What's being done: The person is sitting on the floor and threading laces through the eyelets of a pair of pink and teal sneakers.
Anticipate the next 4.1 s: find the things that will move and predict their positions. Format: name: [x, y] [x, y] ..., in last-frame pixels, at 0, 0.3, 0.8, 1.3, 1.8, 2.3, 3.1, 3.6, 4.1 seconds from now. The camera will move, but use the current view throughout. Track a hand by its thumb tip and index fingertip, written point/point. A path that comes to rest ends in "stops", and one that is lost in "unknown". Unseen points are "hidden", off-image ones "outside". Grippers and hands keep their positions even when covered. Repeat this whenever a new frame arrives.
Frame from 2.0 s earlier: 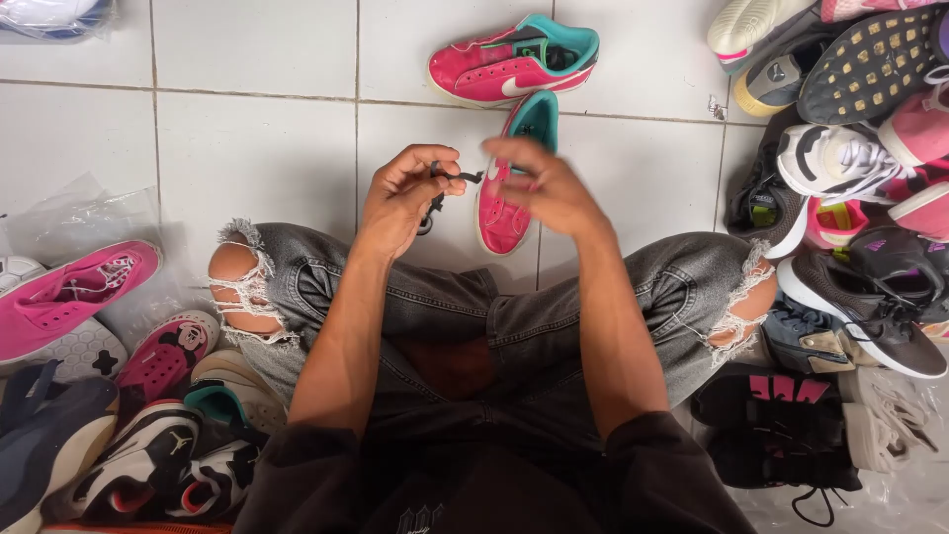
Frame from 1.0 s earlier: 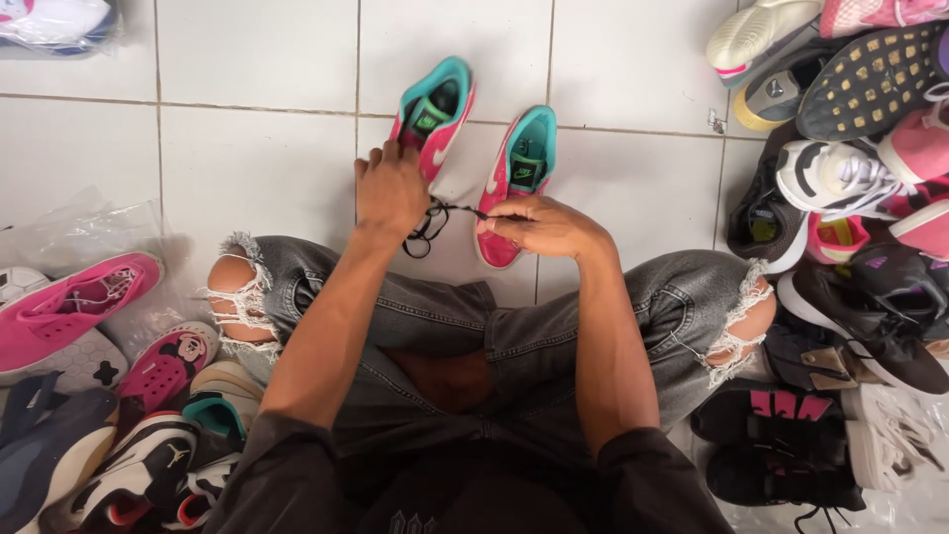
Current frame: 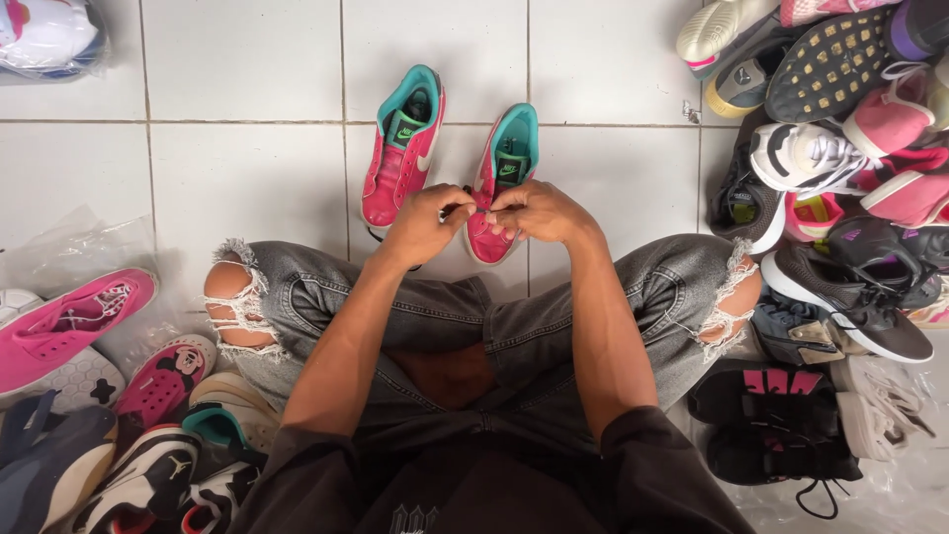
black shoelace: [457, 211] [459, 214] [441, 196] [441, 197] [449, 209] [451, 214] [441, 205] [474, 223] [421, 220]
left hand: [470, 209]/[475, 207] [478, 215]/[487, 206] [464, 223]/[469, 225] [470, 222]/[475, 224] [468, 228]/[469, 217] [468, 228]/[472, 217] [476, 234]/[467, 218] [475, 233]/[467, 215] [493, 222]/[503, 213]
right hand: [492, 224]/[489, 218] [495, 219]/[487, 220] [505, 223]/[493, 224] [497, 223]/[490, 224] [496, 221]/[487, 221] [491, 227]/[482, 224] [503, 232]/[496, 232] [514, 238]/[520, 239] [515, 232]/[512, 228]

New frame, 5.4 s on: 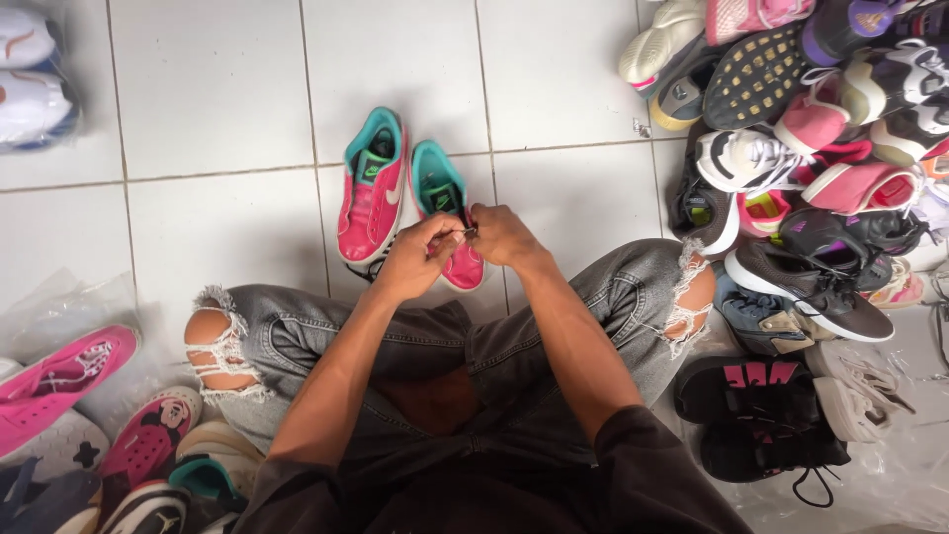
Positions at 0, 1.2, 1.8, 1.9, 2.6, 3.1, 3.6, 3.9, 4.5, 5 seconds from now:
black shoelace: [445, 240] [389, 262] [386, 259] [384, 262] [475, 231] [491, 224] [445, 247] [449, 253] [446, 248] [466, 237]
left hand: [458, 241]/[463, 234] [459, 250]/[457, 252] [459, 249]/[459, 250] [460, 251]/[459, 250] [458, 252]/[453, 245] [463, 262]/[469, 248] [435, 231]/[430, 232] [447, 263]/[444, 260] [440, 257]/[434, 257] [440, 242]/[423, 252]
right hand: [465, 237]/[474, 225] [468, 229]/[471, 227] [478, 245]/[476, 249] [473, 243]/[477, 247] [487, 216]/[488, 226] [523, 183]/[517, 192] [478, 244]/[489, 231] [479, 238]/[481, 237] [478, 233]/[483, 245] [483, 223]/[467, 223]

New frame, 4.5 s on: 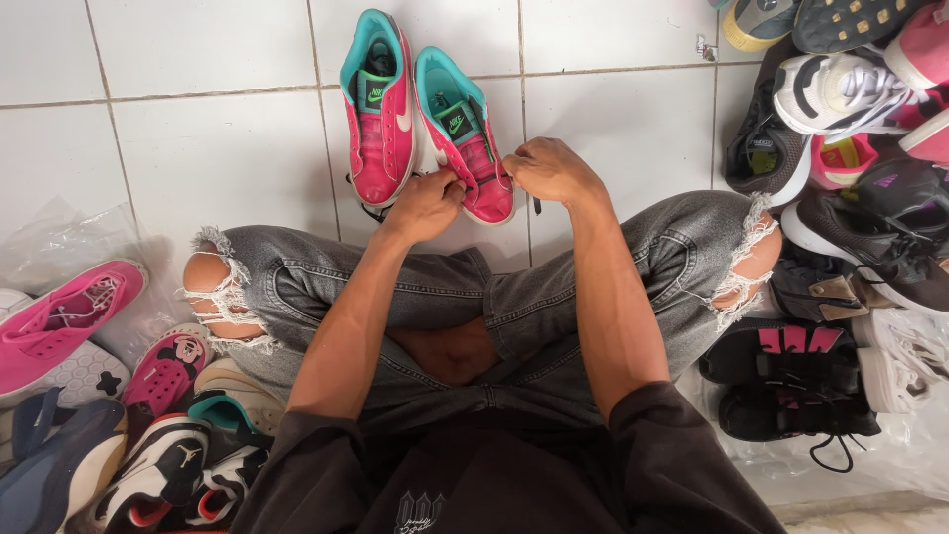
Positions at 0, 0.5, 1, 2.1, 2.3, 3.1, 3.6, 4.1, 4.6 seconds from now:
black shoelace: [472, 187] [495, 176] [502, 192] [499, 185] [505, 188] [485, 181] [489, 183] [491, 189] [497, 178]
left hand: [464, 198]/[457, 197] [464, 180]/[444, 190] [467, 180]/[449, 192] [463, 184]/[452, 192] [463, 186]/[452, 194] [473, 184]/[460, 194] [478, 184]/[461, 212] stops
right hand: [509, 172]/[513, 185] [520, 162]/[500, 160] [484, 174]/[514, 160] [509, 138]/[532, 157] [510, 133]/[534, 147] [496, 188]/[517, 203] [510, 197]/[527, 208] [515, 199]/[536, 209] [512, 182]/[517, 192]

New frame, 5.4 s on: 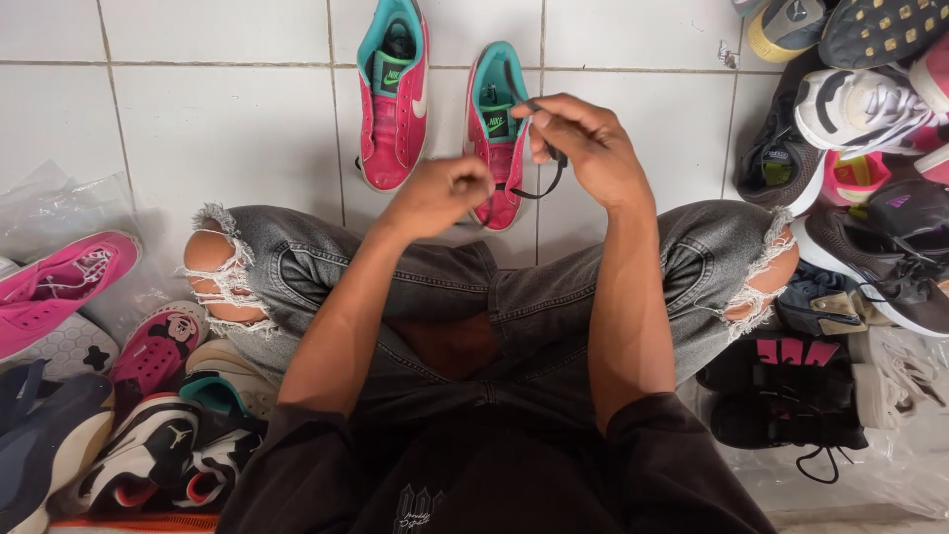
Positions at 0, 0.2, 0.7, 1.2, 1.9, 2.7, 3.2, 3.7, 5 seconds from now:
black shoelace: [543, 181] [480, 178] [472, 171] [476, 173] [476, 173] [468, 171] [468, 164] [468, 145] [481, 174]
left hand: [484, 189]/[490, 194] [465, 136]/[473, 138] [476, 133]/[480, 124] [476, 142]/[480, 125] [476, 141]/[471, 111] [478, 139]/[472, 114] [468, 127]/[458, 99] [408, 103]/[394, 81] [480, 153]/[496, 143]
right hand: [539, 122]/[516, 113] [499, 156]/[487, 149] [486, 168]/[484, 147] [476, 162]/[477, 151] [474, 159]/[473, 164] [473, 155]/[463, 153] [476, 160]/[472, 166] [503, 138]/[496, 148] [496, 157]/[488, 162]

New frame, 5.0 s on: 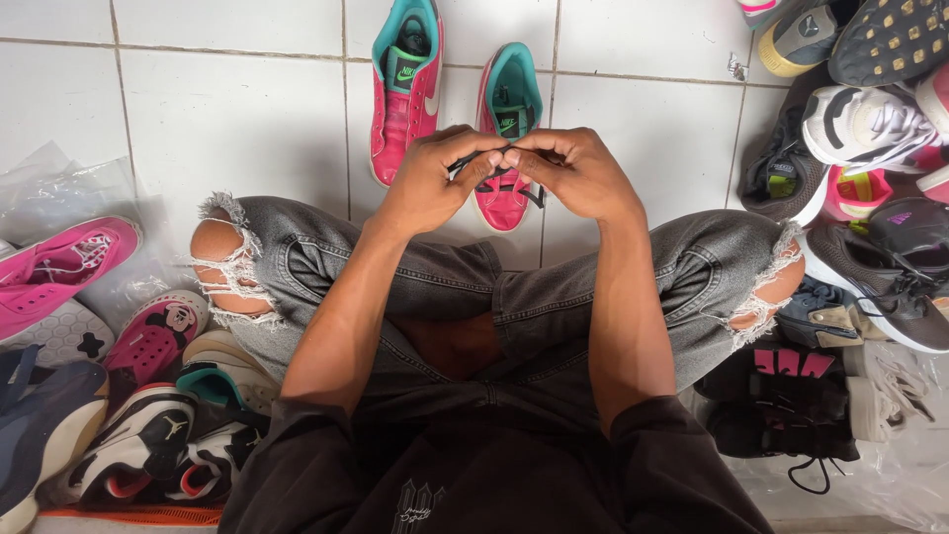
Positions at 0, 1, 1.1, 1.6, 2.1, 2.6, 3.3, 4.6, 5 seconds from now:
black shoelace: [497, 175] [512, 179] [505, 174] [494, 118] [507, 125] [486, 122] [476, 132] [504, 145] [501, 147]
left hand: [498, 154]/[515, 144] [497, 158]/[513, 151] [488, 151]/[498, 145] [439, 108]/[437, 77] [486, 156]/[490, 145] [501, 145]/[505, 130] [491, 131]/[494, 133] [511, 154]/[505, 163] [510, 157]/[503, 163]
right hand: [513, 159]/[505, 163] [513, 163]/[510, 175] [514, 161]/[507, 170] [524, 133]/[513, 138] [535, 116]/[522, 132] [504, 149]/[492, 160] [525, 186]/[519, 190] [552, 191]/[556, 191] [533, 194]/[542, 194]

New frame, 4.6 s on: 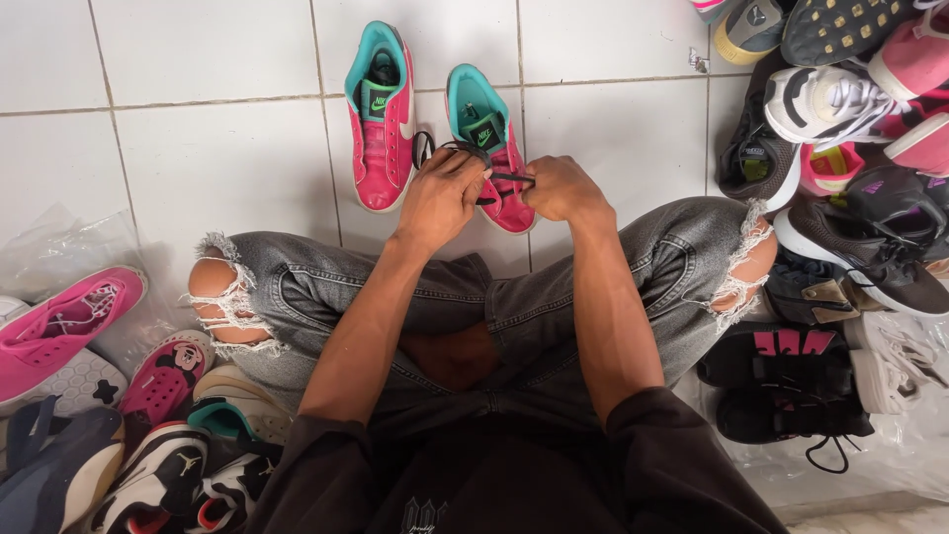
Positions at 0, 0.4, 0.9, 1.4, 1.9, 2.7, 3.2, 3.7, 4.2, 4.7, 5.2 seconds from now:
black shoelace: [477, 163] [475, 165] [470, 162] [460, 143] [462, 139] [489, 125] [446, 151] [464, 127] [455, 153] [449, 159] [456, 148]
left hand: [483, 171]/[479, 180] [483, 174]/[477, 181] [453, 144]/[456, 154] [471, 147]/[484, 145] [479, 152]/[488, 144] [460, 181]/[472, 162] [432, 136]/[436, 123] [449, 176]/[458, 161] [465, 195]/[467, 181] [472, 207]/[466, 196] [473, 195]/[468, 189]
right hand: [529, 202]/[534, 201] [511, 207]/[520, 206] [510, 181]/[525, 188] [480, 162]/[464, 146] [473, 169]/[461, 165] [522, 111]/[506, 113] [462, 175]/[452, 183] [507, 115]/[495, 123] [490, 164]/[482, 159] [481, 191]/[473, 192] [498, 140]/[494, 129]

